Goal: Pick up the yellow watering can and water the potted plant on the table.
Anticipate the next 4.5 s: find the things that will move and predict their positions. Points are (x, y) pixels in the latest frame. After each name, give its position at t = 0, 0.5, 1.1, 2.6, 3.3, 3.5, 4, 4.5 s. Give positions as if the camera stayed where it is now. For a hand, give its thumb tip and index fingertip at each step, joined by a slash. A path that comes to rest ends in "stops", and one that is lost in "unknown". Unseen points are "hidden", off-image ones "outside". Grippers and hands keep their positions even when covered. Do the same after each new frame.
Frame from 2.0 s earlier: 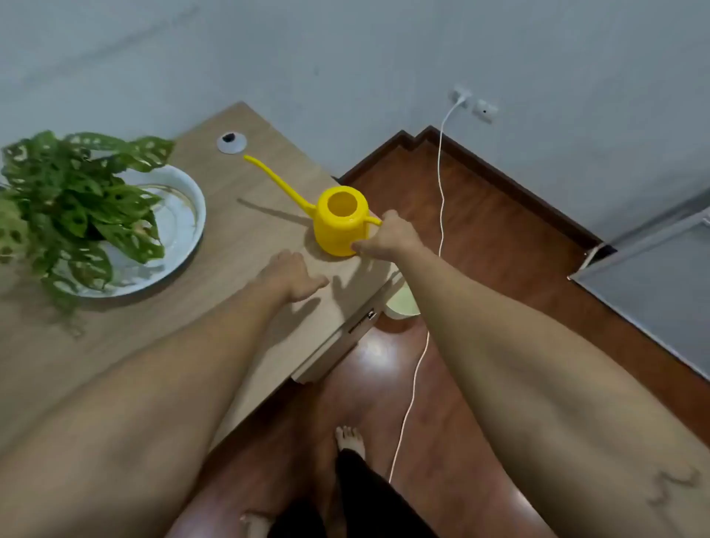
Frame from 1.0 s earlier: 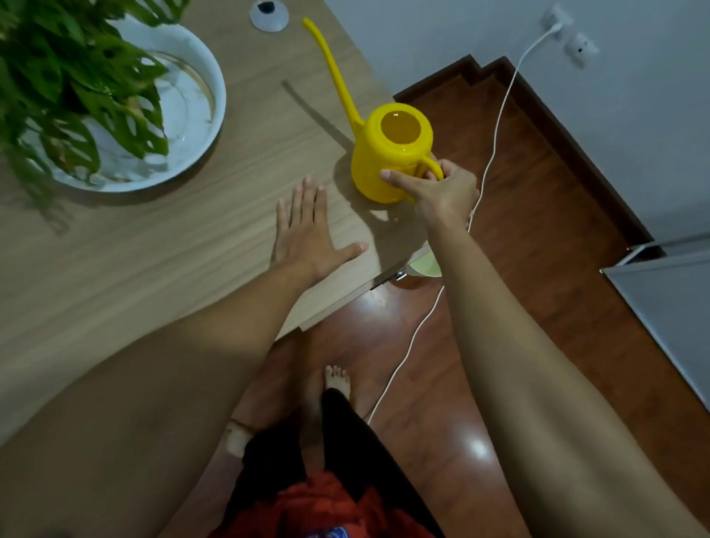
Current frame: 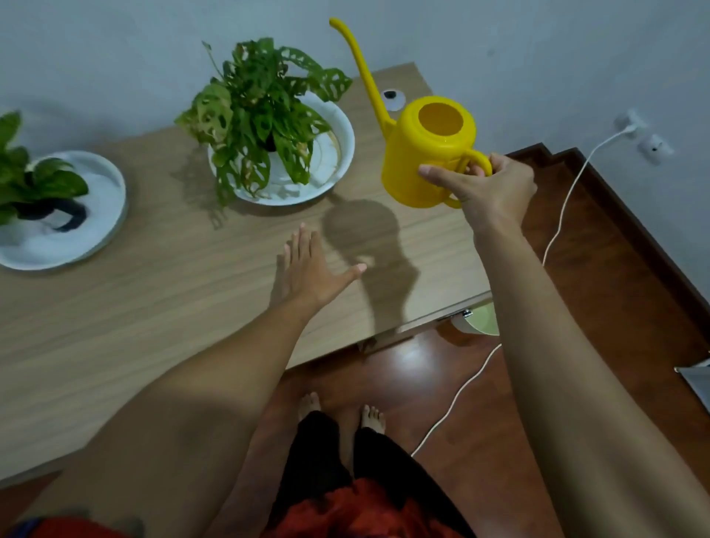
yellow watering can: (428, 153) (341, 151) (311, 174) (303, 164) (317, 166) (314, 155) (312, 138) (310, 135)
left hand: (361, 262)/(308, 228) (301, 263)/(252, 229) (297, 276)/(247, 234) stops
right hand: (421, 162)/(461, 177) (331, 164)/(373, 167) (291, 182)/(351, 205) (281, 169)/(340, 189) (299, 169)/(353, 189) (288, 157)/(353, 182) (289, 133)/(348, 154) (287, 131)/(350, 156)

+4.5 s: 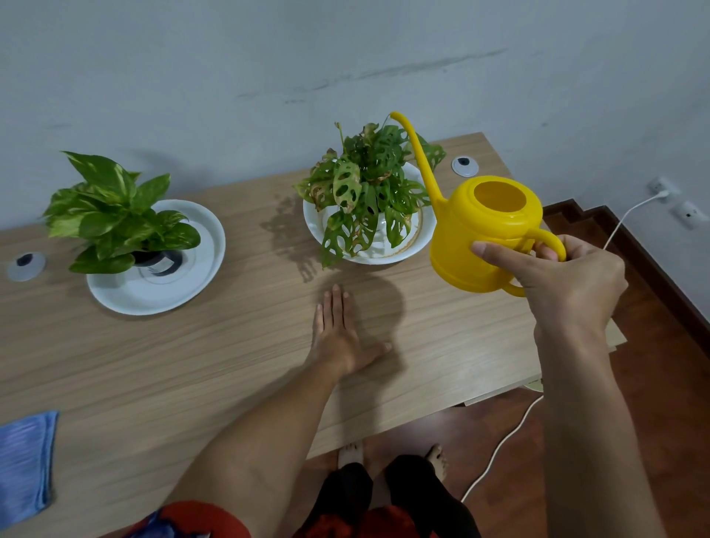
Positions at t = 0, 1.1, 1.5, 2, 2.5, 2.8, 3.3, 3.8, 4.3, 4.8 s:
yellow watering can: (486, 234) (473, 259) (483, 265) (479, 274) (470, 276) (474, 273) (486, 272) (488, 266) (488, 247) (469, 243)
right hand: (477, 234)/(523, 255) (461, 269)/(502, 282) (472, 273)/(515, 286) (469, 285)/(524, 311) (460, 286)/(510, 309) (464, 284)/(512, 308) (476, 281)/(527, 309) (480, 272)/(520, 295) (476, 248)/(521, 268) (457, 251)/(499, 269)

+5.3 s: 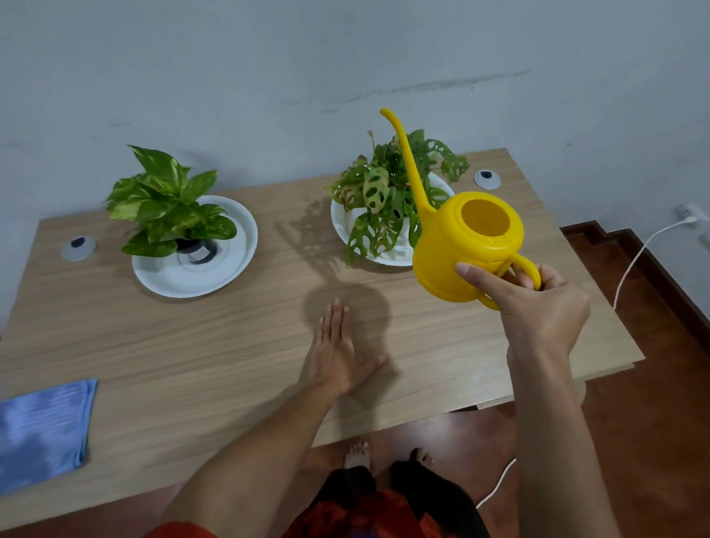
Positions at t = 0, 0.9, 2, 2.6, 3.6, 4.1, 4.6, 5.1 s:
yellow watering can: (467, 246) (244, 272) (202, 288) (214, 266) (176, 237) (154, 237) (142, 247) (148, 261)
left hand: (385, 353)/(341, 305) (248, 369)/(195, 351) (232, 361)/(178, 319) stops
right hand: (457, 265)/(512, 289) (239, 286)/(283, 288) (173, 307)/(245, 296) (199, 274)/(250, 282) (156, 243)/(220, 251) (145, 244)/(196, 251) (132, 256)/(191, 263) (131, 279)/(192, 280)

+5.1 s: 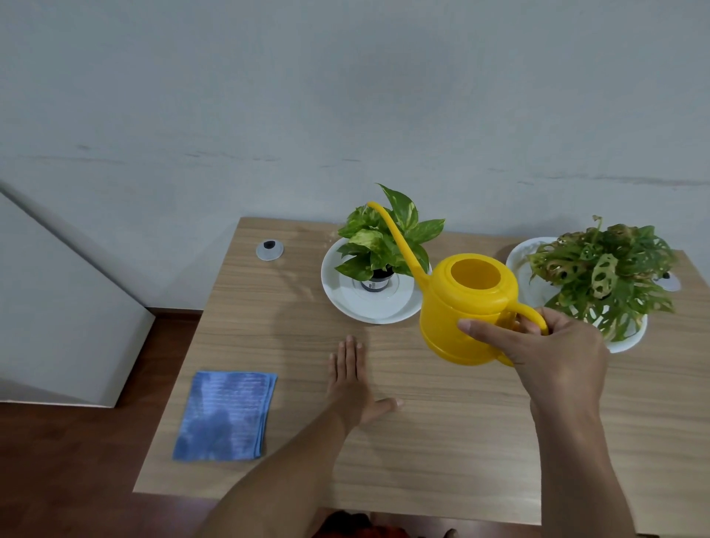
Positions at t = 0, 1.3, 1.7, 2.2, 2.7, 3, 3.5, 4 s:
yellow watering can: (468, 308) (488, 333) (504, 336) (513, 336) (508, 328) (497, 319) (489, 318) (503, 324)
right hand: (456, 322)/(505, 336) (479, 355)/(516, 354) (492, 352)/(532, 350) (501, 353)/(540, 360) (494, 334)/(541, 344) (484, 327)/(527, 329) (479, 327)/(517, 327) (491, 330)/(532, 335)

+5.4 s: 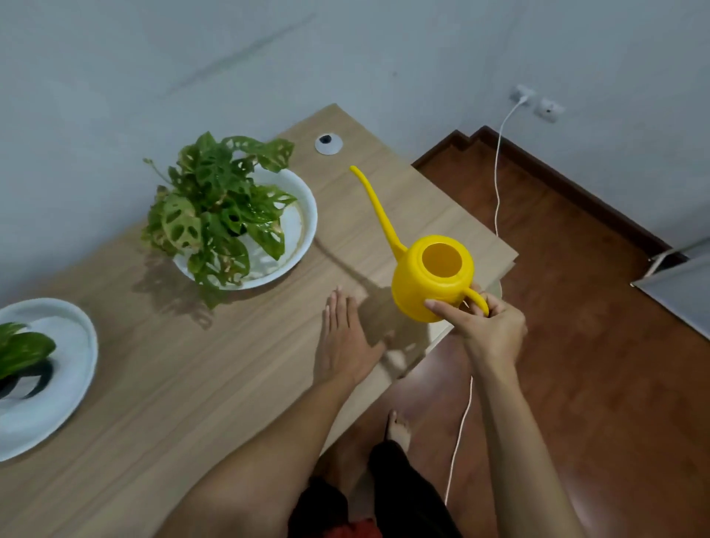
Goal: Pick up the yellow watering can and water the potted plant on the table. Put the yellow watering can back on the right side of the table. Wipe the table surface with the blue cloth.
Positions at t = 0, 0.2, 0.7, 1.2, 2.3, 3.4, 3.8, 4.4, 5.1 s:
yellow watering can: (433, 278) (461, 259) (466, 245) (469, 245) hidden hidden hidden hidden hidden
left hand: (391, 331)/(349, 295) (425, 317)/(381, 279) (427, 315)/(381, 282) (426, 313)/(382, 280) outside outside outside outside outside
right hand: (429, 299)/(471, 317) (456, 276)/(496, 292) (462, 272)/(491, 278) (457, 266)/(504, 243) (70, 528)/(102, 479) (18, 515)/(42, 486) (33, 512)/(50, 486) (24, 503)/(53, 487) (28, 516)/(50, 484)

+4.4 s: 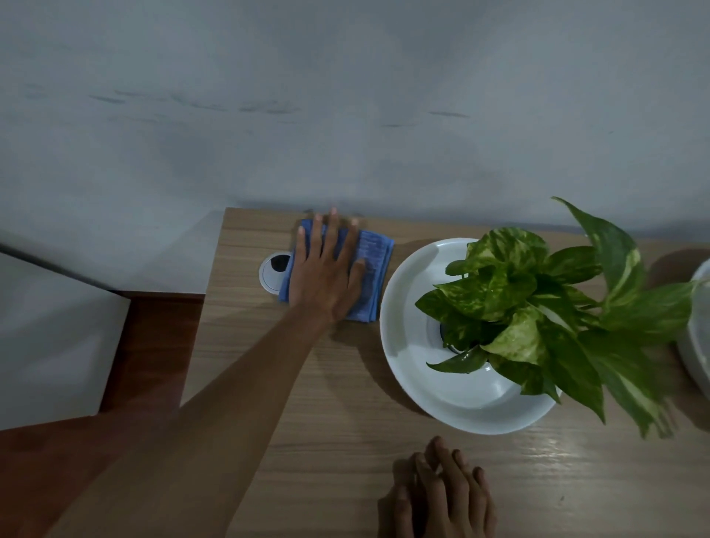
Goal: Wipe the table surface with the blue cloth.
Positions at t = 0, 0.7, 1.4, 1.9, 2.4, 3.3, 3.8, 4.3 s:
folded blue cloth: (337, 271) (344, 279) (331, 344) (334, 390) (350, 437) (441, 514) (513, 522) (605, 501)
left hand: (361, 256)/(349, 217) (380, 280)/(389, 244) (374, 335)/(374, 293) (370, 374)/(368, 327) (386, 413)/(376, 360) (471, 480)/(446, 419) (538, 494)/(514, 434) (629, 483)/(609, 427)
right hand: (407, 468)/(413, 458) (404, 486)/(418, 457) (409, 492)/(420, 462) (416, 494)/(424, 466) (543, 508)/(547, 472) outside/(654, 509) outside/(699, 534) outside

